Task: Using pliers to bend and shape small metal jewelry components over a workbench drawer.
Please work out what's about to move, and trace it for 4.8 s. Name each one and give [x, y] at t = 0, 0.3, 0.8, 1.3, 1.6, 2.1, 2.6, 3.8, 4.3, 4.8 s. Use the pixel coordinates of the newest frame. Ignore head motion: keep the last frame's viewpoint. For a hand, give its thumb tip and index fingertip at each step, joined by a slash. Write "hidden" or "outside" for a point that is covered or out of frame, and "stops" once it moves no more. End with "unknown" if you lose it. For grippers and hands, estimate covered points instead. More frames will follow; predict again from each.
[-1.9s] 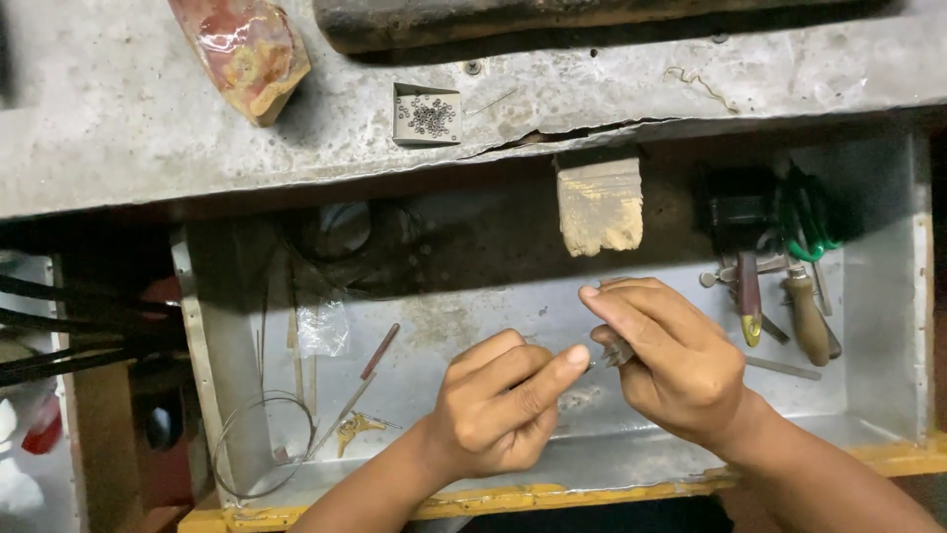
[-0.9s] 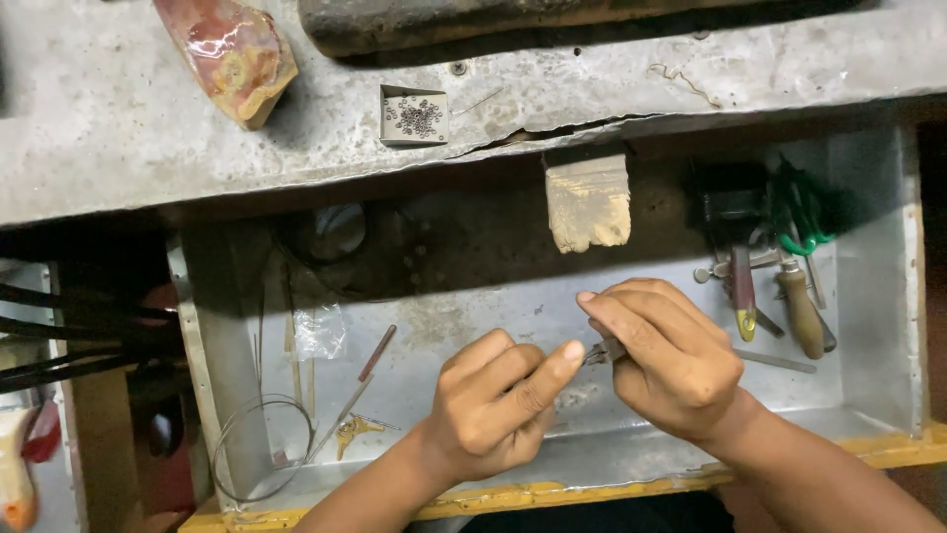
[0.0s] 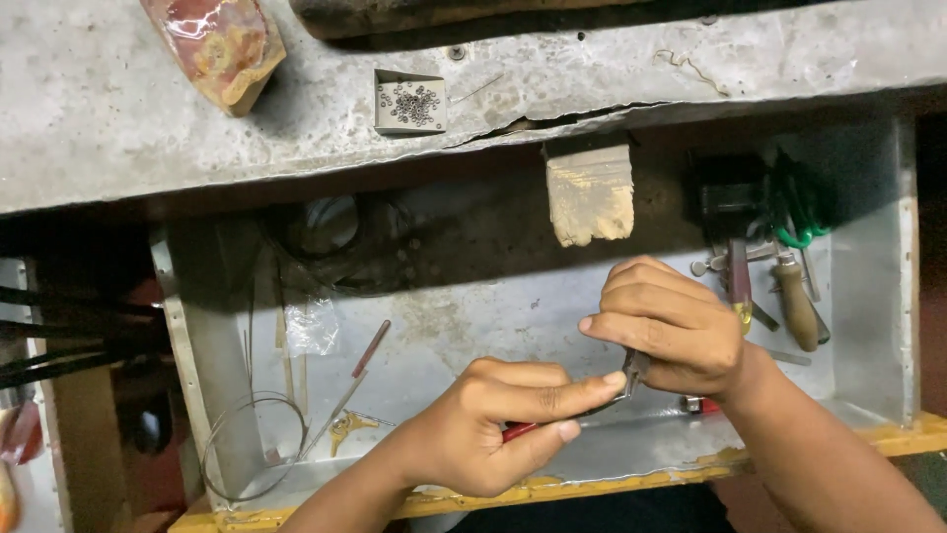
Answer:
red-handled pliers: [562, 419] [565, 419] [565, 415] [553, 398] [557, 371] [500, 324] [478, 321] [477, 297] [572, 321] [579, 320]
red-handled flat-nose pliers: [635, 364] [637, 365] [634, 362] [678, 365] [657, 333] [493, 108] [528, 115] [557, 285] [640, 277] [645, 278]
left hand: [575, 422]/[612, 379] [576, 422]/[615, 380] [572, 419]/[611, 374] [575, 408]/[602, 343] [572, 387]/[594, 319] [526, 326]/[532, 264] [501, 317]/[500, 251] [498, 302]/[488, 238] [529, 343]/[563, 308] [535, 339]/[567, 312]
right hand: [615, 339]/[585, 326] [618, 329]/[590, 326] [625, 321]/[594, 335] [615, 367]/[614, 350] [605, 326]/[604, 323] [488, 126]/[479, 115] [456, 129]/[489, 106] [551, 296]/[550, 290] [599, 298]/[592, 299] [603, 304]/[596, 303]

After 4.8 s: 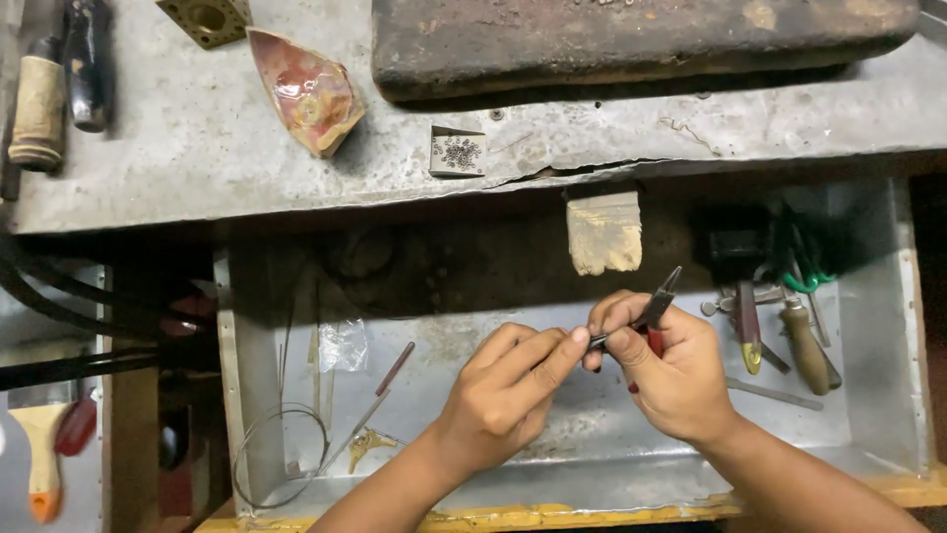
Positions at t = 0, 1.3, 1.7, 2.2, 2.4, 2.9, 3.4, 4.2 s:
red-handled pliers: [592, 343] [587, 378] [592, 388] [551, 386] [600, 387] [577, 420] [575, 422] [569, 407]
red-handled flat-nose pliers: [654, 309] [619, 356] [616, 373] [621, 376] [620, 369] [635, 374] [631, 379] [673, 381]
left hand: [550, 359]/[581, 335] [561, 388]/[585, 360] [558, 387]/[585, 374] [553, 388]/[583, 376] [569, 397]/[596, 376] [585, 429]/[611, 382] [584, 432]/[611, 385] [579, 410]/[596, 362]
right hand: [614, 332]/[608, 332] [616, 338]/[590, 314] [637, 334]/[590, 324] [650, 340]/[596, 330] [614, 334]/[587, 327] [635, 340]/[605, 330] [618, 343]/[594, 342] [621, 375]/[614, 361]

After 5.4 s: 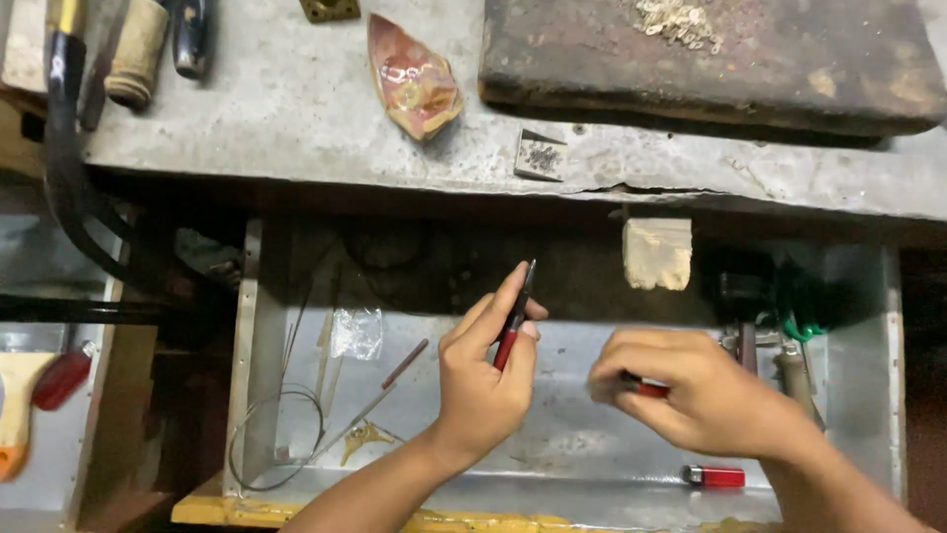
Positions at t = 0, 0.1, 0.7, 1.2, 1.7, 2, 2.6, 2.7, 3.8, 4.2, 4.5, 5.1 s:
red-handled pliers: [513, 320] [515, 319] [529, 320] [528, 320] [528, 320] [531, 322] [535, 322] [537, 323] [623, 368] [598, 390] [599, 390] [625, 395]
red-handled flat-nose pliers: [636, 385] [608, 362] [558, 355] [603, 325] [574, 362] [593, 337] [575, 351] [581, 348] [699, 346] [703, 351] [705, 351] [658, 376]
left hand: [525, 325]/[527, 267] [525, 324]/[527, 267] [540, 325]/[541, 269] [539, 326]/[540, 270] [538, 326]/[540, 270] [542, 327]/[543, 272] [545, 328]/[548, 274] [546, 329]/[548, 275] [577, 377]/[627, 350] [592, 388]/[632, 350] [596, 387]/[633, 352] [597, 391]/[632, 373]
right hand: [609, 387]/[602, 391] [602, 369]/[589, 360] [578, 350]/[574, 343] [603, 339]/[599, 319] [595, 369]/[593, 354] [599, 353]/[594, 332] [592, 360]/[597, 350] [593, 360]/[596, 347] [651, 357]/[647, 355] [649, 360]/[645, 357] [651, 360]/[647, 356] [656, 348]/[637, 334]

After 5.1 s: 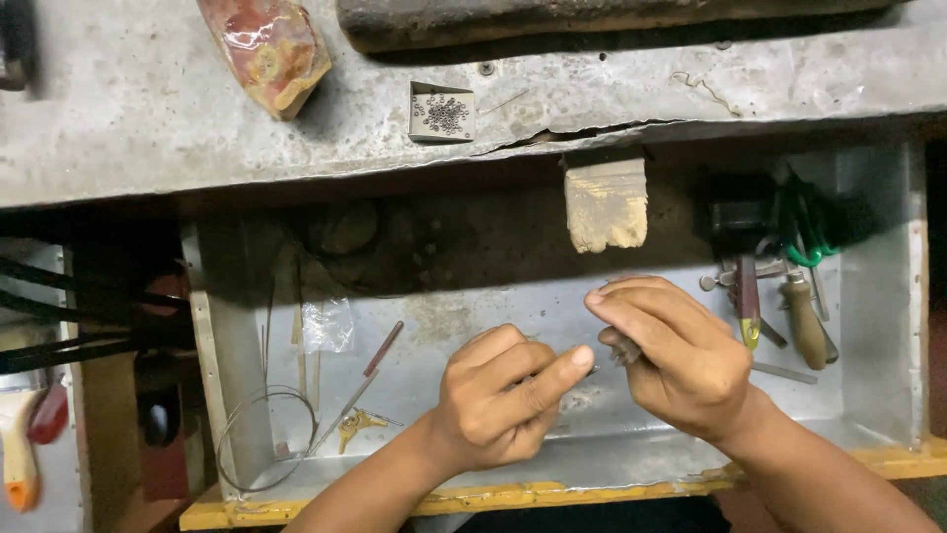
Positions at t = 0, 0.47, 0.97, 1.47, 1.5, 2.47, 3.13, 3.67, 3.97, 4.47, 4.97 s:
red-handled pliers: [580, 376] [593, 384] [597, 369] [574, 408] [573, 408] [573, 408] [553, 388] [474, 295] [464, 289] [468, 290] [479, 292]
red-handled flat-nose pliers: [621, 346] [622, 366] [624, 359] [638, 361] [638, 361] [642, 362] [676, 360] [456, 94] [625, 195] [570, 299] [557, 289]
left hand: [554, 371]/[582, 354] [560, 379]/[591, 368] [549, 370]/[587, 359] [586, 416]/[614, 368] [586, 417]/[615, 368] [584, 423]/[616, 368] [571, 395]/[601, 340] [493, 316]/[479, 240] [485, 308]/[470, 238] [488, 302]/[466, 240] [493, 306]/[480, 242]
right hand: [620, 313]/[593, 302] [654, 323]/[598, 313] [660, 323]/[603, 312] [631, 323]/[606, 312] [630, 322]/[605, 312] [637, 318]/[611, 312] [616, 351]/[613, 340] [491, 93]/[460, 94] [517, 193]/[550, 200] [573, 306]/[566, 294] [559, 304]/[565, 287]

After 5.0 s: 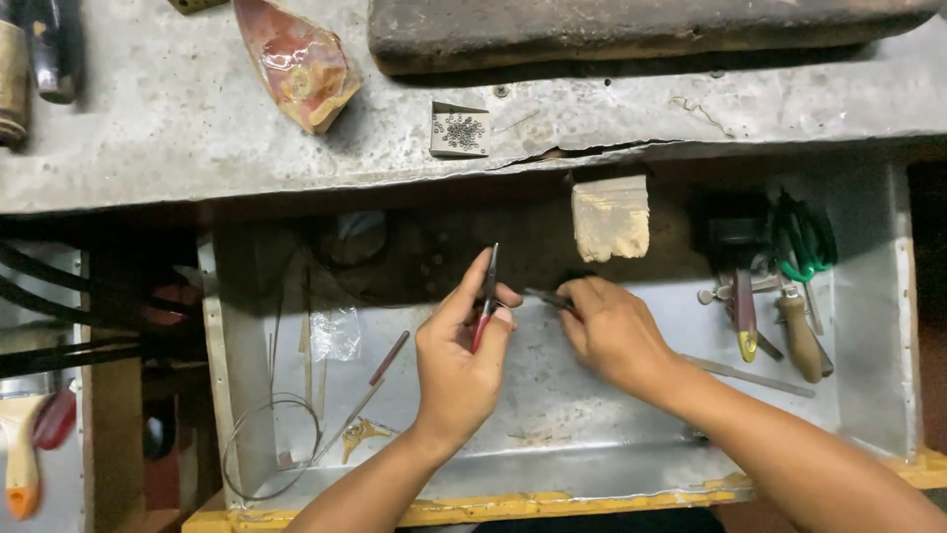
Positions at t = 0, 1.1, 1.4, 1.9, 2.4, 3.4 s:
red-handled pliers: [487, 301] [576, 357] [568, 376] [569, 376] [591, 374] [538, 402]
red-handled flat-nose pliers: [559, 301] [667, 308] [682, 328] [680, 330] [615, 352] [619, 367]
left hand: [501, 314]/[489, 252] [548, 367]/[587, 329] [565, 384]/[598, 338] [559, 379]/[599, 338] [564, 376]/[591, 355] [553, 386]/[590, 377]
right hand: [561, 315]/[567, 299] [625, 328]/[613, 322] [619, 345]/[616, 333] [623, 340]/[614, 336] [628, 323]/[594, 311] [639, 339]/[597, 331]

